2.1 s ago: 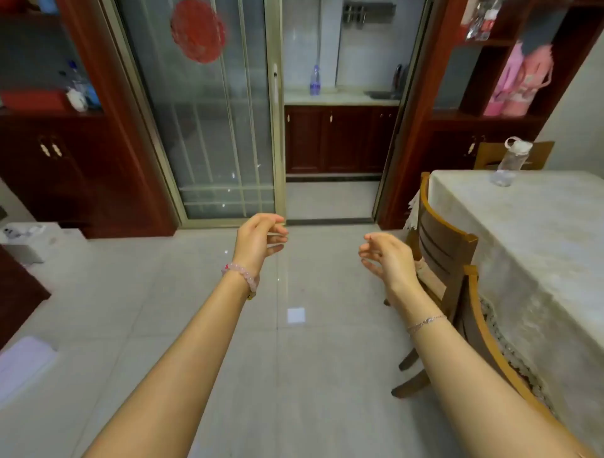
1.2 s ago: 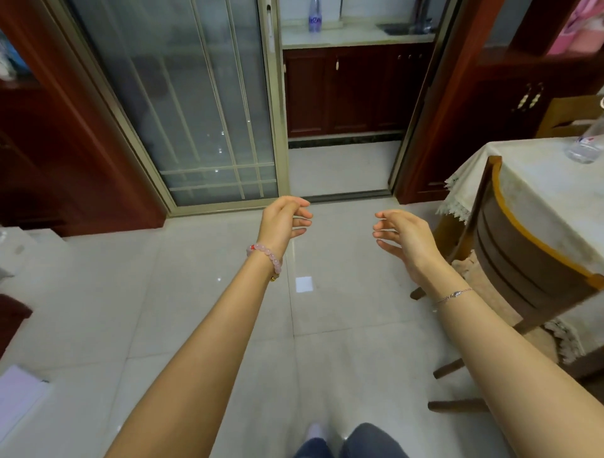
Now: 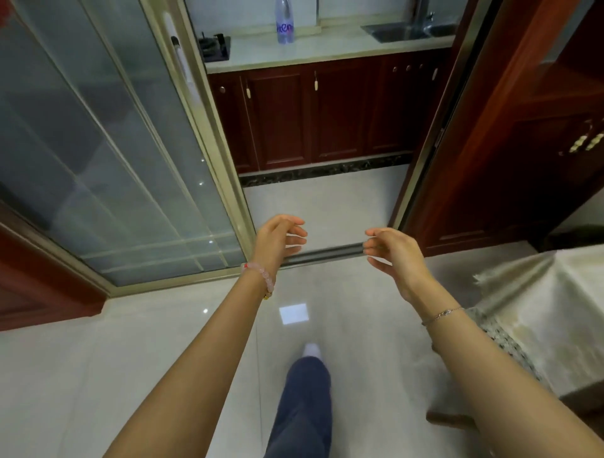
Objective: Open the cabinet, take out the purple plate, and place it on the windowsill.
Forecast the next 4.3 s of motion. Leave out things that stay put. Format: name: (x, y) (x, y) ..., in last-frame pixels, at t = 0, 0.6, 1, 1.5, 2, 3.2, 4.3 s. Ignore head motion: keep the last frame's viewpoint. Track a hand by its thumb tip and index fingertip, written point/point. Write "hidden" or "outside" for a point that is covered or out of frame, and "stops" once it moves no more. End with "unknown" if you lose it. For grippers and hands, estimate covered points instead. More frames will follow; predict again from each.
left hand: (291, 222)/(304, 224) (302, 111)/(310, 111) (296, 82)/(305, 78) (272, 64)/(278, 58) (225, 58)/(231, 54) (158, 71)/(163, 69) (168, 84)/(173, 91)
right hand: (375, 234)/(364, 234) (361, 123)/(351, 121) (342, 82)/(336, 81) (317, 63)/(311, 65) (263, 59)/(258, 59) (185, 74)/(180, 74) (179, 97)/(179, 96)

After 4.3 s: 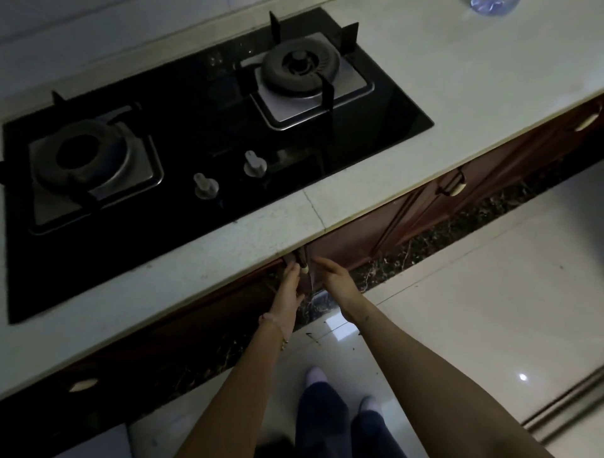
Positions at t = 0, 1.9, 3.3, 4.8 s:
red-brown cabinet door with three vent holes: (357, 241) (453, 279) (508, 274) (485, 254)
left hand: (297, 264)/(297, 257) (470, 369)/(484, 364) (471, 325)/(483, 330) (350, 233)/(357, 229)
right hand: (320, 274)/(309, 260) (506, 366)/(515, 337) outside (380, 222)/(379, 226)

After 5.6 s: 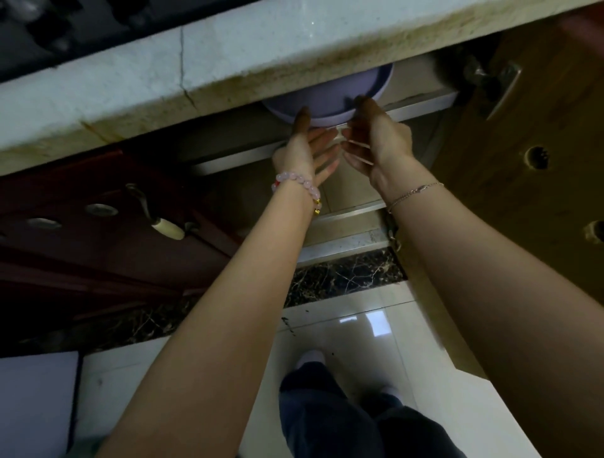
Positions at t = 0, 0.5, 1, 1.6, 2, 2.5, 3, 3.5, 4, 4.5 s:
purple plate: (327, 94) (351, 113) (413, 160) hidden hidden hidden hidden hidden hidden hidden
left hand: (311, 114)/(331, 130) (329, 171)/(329, 179) (364, 262)/(373, 260) (417, 315)/(435, 309) (568, 153)/(560, 120) unknown
right hand: (353, 100)/(350, 119) (376, 175)/(371, 185) (448, 275)/(431, 296) outside/(576, 311) unknown

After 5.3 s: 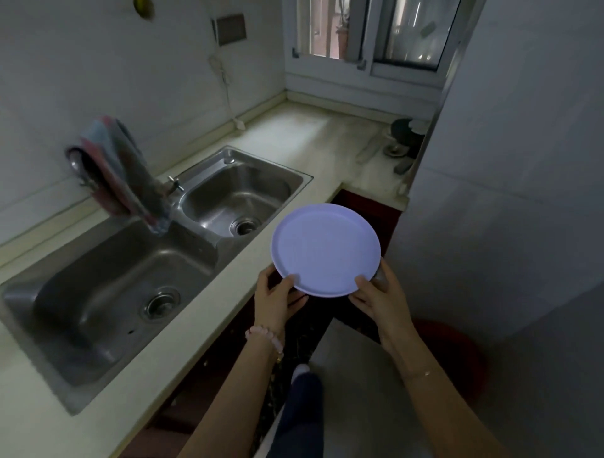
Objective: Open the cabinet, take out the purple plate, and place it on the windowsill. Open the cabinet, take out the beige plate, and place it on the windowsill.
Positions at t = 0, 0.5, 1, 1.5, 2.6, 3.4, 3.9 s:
purple plate: (326, 249) (317, 163) (314, 143) (340, 126) (356, 121) stops
left hand: (297, 273)/(285, 262) (297, 175)/(289, 173) (295, 154)/(290, 153) (323, 131)/(316, 132) (338, 123)/(334, 125) (330, 95)/(332, 96) (328, 96)/(332, 97)
right hand: (354, 275)/(370, 249) (336, 174)/(349, 167) (331, 149)/(340, 147) (354, 132)/(354, 132) (369, 129)/(369, 129) (367, 108)/(364, 113) (369, 107)/(364, 109)

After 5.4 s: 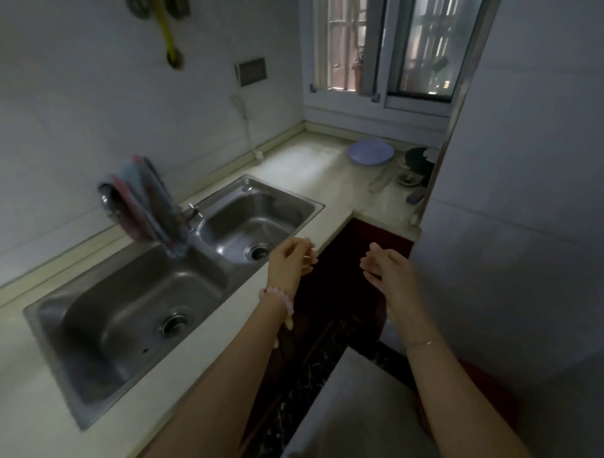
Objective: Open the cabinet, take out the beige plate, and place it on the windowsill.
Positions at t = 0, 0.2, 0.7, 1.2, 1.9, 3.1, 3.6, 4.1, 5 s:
left hand: (308, 240)/(315, 248) (283, 269)/(291, 276) outside unknown
right hand: (371, 245)/(364, 257) (347, 272)/(337, 284) outside unknown

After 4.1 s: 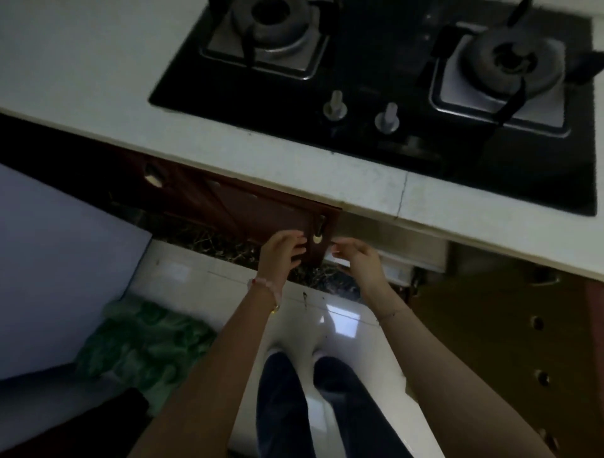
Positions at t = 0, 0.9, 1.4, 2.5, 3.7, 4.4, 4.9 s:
red-brown cabinet door with three vent holes: (269, 217) (269, 224) (236, 230) (183, 242) (154, 254) (156, 238) (156, 238)
left hand: (294, 236)/(305, 233) (300, 264)/(307, 261) (252, 309)/(263, 301) (145, 349)/(130, 327) (37, 343)/(32, 324) (236, 276)/(239, 278) (267, 257)/(271, 257)
right hand: (341, 246)/(332, 242) (333, 255)/(339, 237) (282, 310)/(272, 289) (176, 340)/(170, 324) (167, 311)/(158, 305) (267, 273)/(263, 272) (295, 253)/(294, 253)

